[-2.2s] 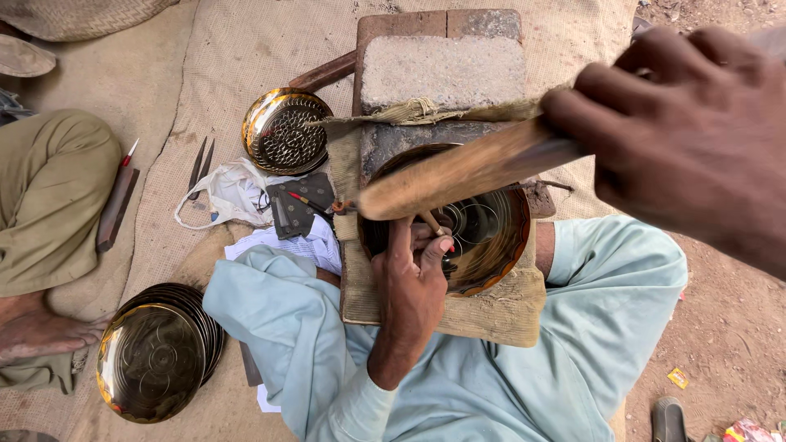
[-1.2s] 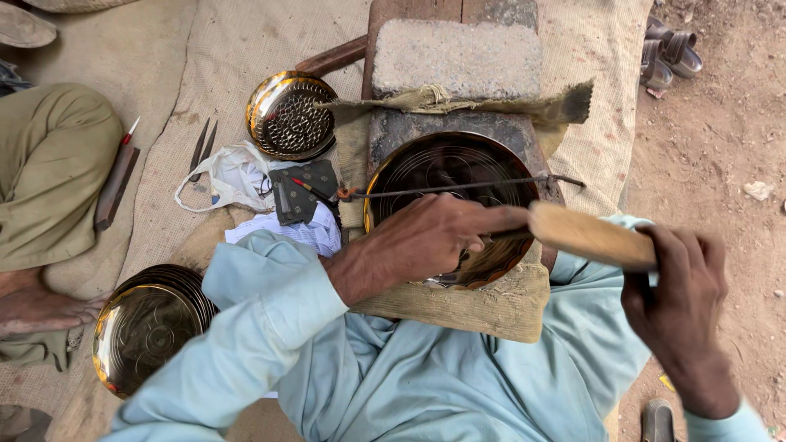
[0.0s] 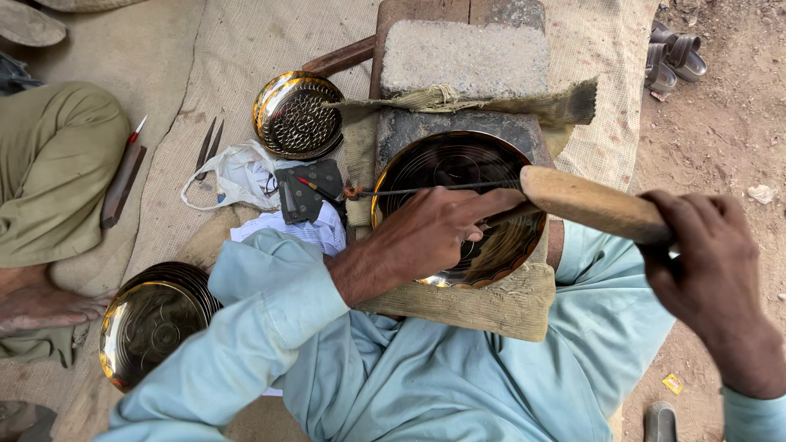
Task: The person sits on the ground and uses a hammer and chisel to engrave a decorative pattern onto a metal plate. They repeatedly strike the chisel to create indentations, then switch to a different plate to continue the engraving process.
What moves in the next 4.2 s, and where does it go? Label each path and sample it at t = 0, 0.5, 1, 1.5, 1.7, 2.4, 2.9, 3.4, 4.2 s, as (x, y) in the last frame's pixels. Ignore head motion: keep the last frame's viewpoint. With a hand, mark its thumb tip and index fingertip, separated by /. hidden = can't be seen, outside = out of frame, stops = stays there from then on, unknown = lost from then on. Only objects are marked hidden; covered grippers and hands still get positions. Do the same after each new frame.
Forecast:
wooden mallet stick: (610, 210) (666, 202) (552, 145) (514, 158) (524, 165) (567, 150) (599, 289) (595, 267) (575, 173)
small wooden-handled chisel: (506, 216) (498, 220) (447, 199) (423, 227) (430, 225) (464, 202) (517, 250) (526, 239) (494, 196)
left hand: (478, 237)/(525, 190) (474, 243)/(510, 194) (449, 226)/(446, 174) (438, 234)/(411, 216) (442, 228)/(414, 203) (462, 231)/(466, 176) (478, 253)/(543, 235) (489, 237)/(558, 223) (464, 215)/(499, 170)
right hand: (630, 233)/(659, 200) (625, 225)/(654, 189) (631, 185)/(624, 134) (569, 168)/(539, 122) (600, 170)/(560, 127) (640, 208)/(634, 159) (605, 314)/(633, 293) (594, 303)/(625, 278) (629, 220)/(659, 171)

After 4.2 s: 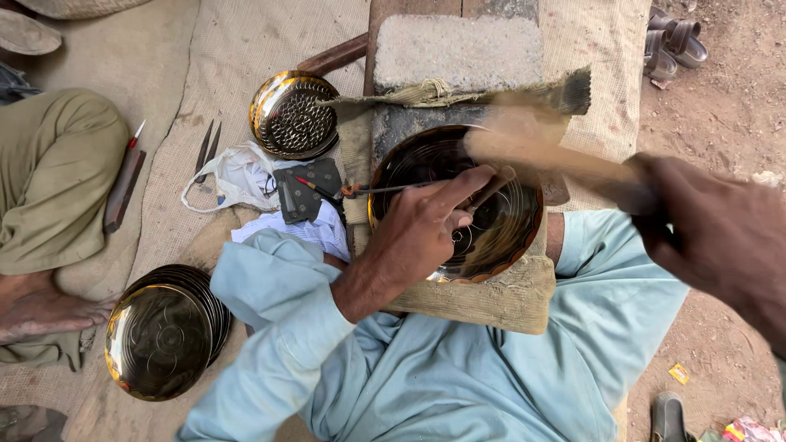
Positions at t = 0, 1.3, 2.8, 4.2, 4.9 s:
wooden mallet stick: (571, 166) (620, 271) (574, 188) (575, 238) (538, 171)
small wooden-handled chisel: (488, 192) (517, 229) (465, 200) (490, 220) (451, 197)
left hand: (459, 212)/(491, 166) (465, 226)/(538, 215) (458, 222)/(467, 175) (455, 225)/(503, 192) (439, 214)/(456, 167)
right hand: (627, 211)/(656, 161) (586, 296)/(619, 279) (645, 231)/(638, 176) (601, 270)/(628, 241) (592, 197)/(602, 146)

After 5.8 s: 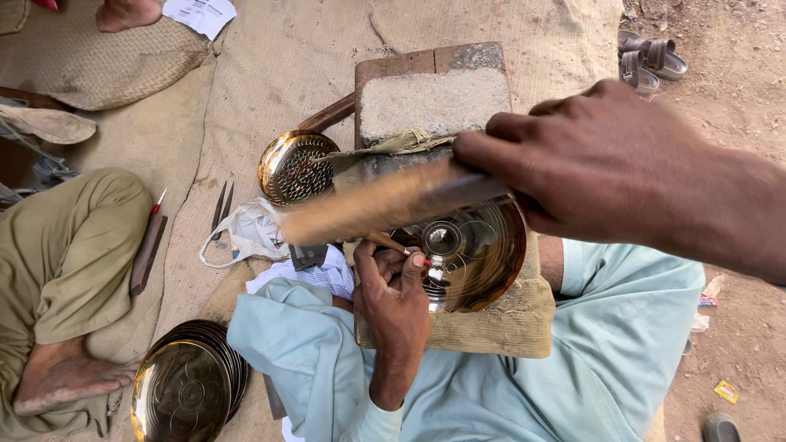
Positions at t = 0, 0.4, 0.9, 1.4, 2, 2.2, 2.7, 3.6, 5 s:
wooden mallet stick: (430, 193) (474, 200) (524, 204) (609, 329) (538, 372) (597, 338) (415, 202) (504, 182) (608, 372)
small wooden-handled chisel: (395, 246) (417, 246) (439, 231) (492, 270) (496, 307) (395, 232) (389, 260) (428, 242) (503, 289)
left hand: (420, 253)/(391, 237) (429, 256)/(407, 219) (442, 251)/(435, 211) (445, 277)/(500, 255) (437, 288)/(500, 290) (422, 249)/(406, 219) (422, 263)/(380, 253) (435, 265)/(425, 221) (469, 295)/(528, 277)
right hand: (530, 191)/(493, 154) (583, 203)/(557, 179) (597, 256)/(595, 210) (568, 382)/(600, 340) (530, 409)/(569, 385) (570, 381)/(611, 342) (527, 225)/(480, 161) (594, 237)/(574, 186) (570, 387)/(606, 369)

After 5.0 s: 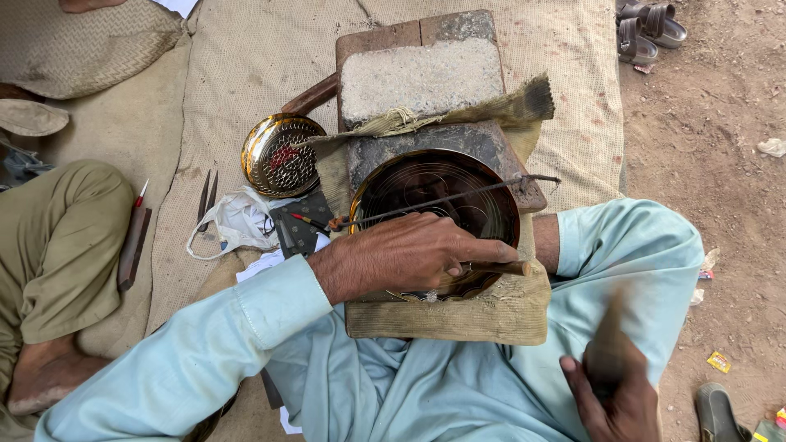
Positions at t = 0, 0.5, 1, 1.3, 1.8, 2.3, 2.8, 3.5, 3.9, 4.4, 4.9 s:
wooden mallet stick: (607, 344) (574, 228) (433, 174) (454, 171) (570, 213) (622, 323) (592, 277) (517, 188) (509, 172) (457, 161) (530, 148)
small wooden-handled chisel: (497, 268) (397, 230) (388, 241) (409, 231) (471, 230) (498, 268) (495, 253) (456, 225) (396, 239) (401, 240) (441, 224)
left hand: (463, 274)/(523, 253) (423, 241)/(392, 207) (427, 249)/(379, 228) (431, 248)/(395, 208) (448, 255)/(476, 204) (468, 280)/(530, 252) (471, 270)/(521, 234) (447, 248)/(460, 193) (426, 245)/(390, 219) (428, 252)/(390, 230) (444, 249)/(434, 203)
right hand: (568, 360)/(604, 341) (608, 280)/(617, 223) (536, 182)/(492, 117) (582, 176)/(540, 126) (628, 280)/(638, 232) (579, 345)/(618, 313) (607, 306)/(634, 279) (593, 211)/(600, 164) (594, 192)/(569, 136) (530, 165)/(495, 126) (616, 195)/(599, 149)

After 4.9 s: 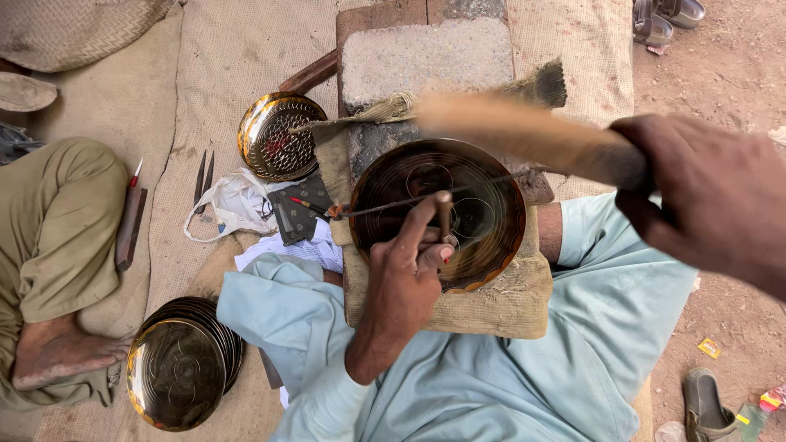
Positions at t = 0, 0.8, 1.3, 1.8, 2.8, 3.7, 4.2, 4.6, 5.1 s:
wooden mallet stick: (540, 138) (609, 257) (599, 236) (512, 111) (491, 155) (567, 211) (630, 273) (592, 260) (724, 231)
small wooden-handled chisel: (445, 219) (511, 249) (499, 240) (432, 213) (429, 222) (470, 228) (513, 246) (511, 235) (518, 240)
left hand: (447, 244)/(438, 196) (472, 263)/(532, 232) (462, 252)/(522, 215) (447, 234)/(427, 191) (449, 236)/(423, 201) (461, 238)/(476, 186) (476, 263)/(530, 226) (481, 247)/(537, 213) (471, 245)/(543, 217)
right hand: (630, 191)/(615, 140) (620, 292)/(641, 268) (638, 245)/(662, 217) (615, 167)/(593, 115) (596, 142)/(577, 105) (649, 242)/(643, 199) (619, 298)/(652, 271) (605, 306)/(626, 270) (635, 247)/(666, 231)

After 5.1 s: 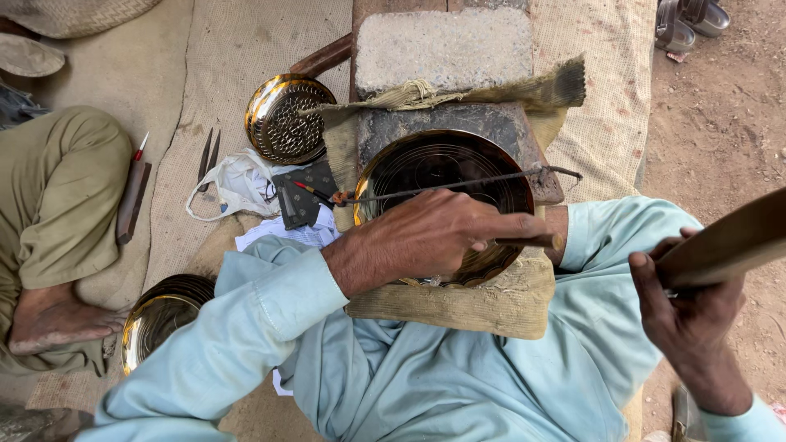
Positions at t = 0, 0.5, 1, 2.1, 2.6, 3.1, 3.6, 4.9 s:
wooden mallet stick: (727, 246) (556, 160) (478, 168) (558, 156) (623, 212) (740, 296) (729, 219) (451, 134)
small wooden-handled chisel: (522, 241) (463, 209) (431, 229) (462, 203) (479, 194) (536, 249) (521, 224) (422, 196)
left hand: (475, 243)/(549, 219) (453, 226)/(454, 178) (446, 227)/(418, 217) (462, 223)/(461, 175) (474, 221)/(495, 171) (473, 228)/(565, 240) (475, 233)/(544, 203) (443, 207)/(419, 191)
right hand: (636, 256)/(670, 242) (639, 167)/(639, 108) (581, 159)/(518, 107) (647, 171)/(632, 125) (643, 257)/(663, 220) (636, 276)/(678, 267) (643, 237)/(683, 218) (579, 123)/(518, 75)

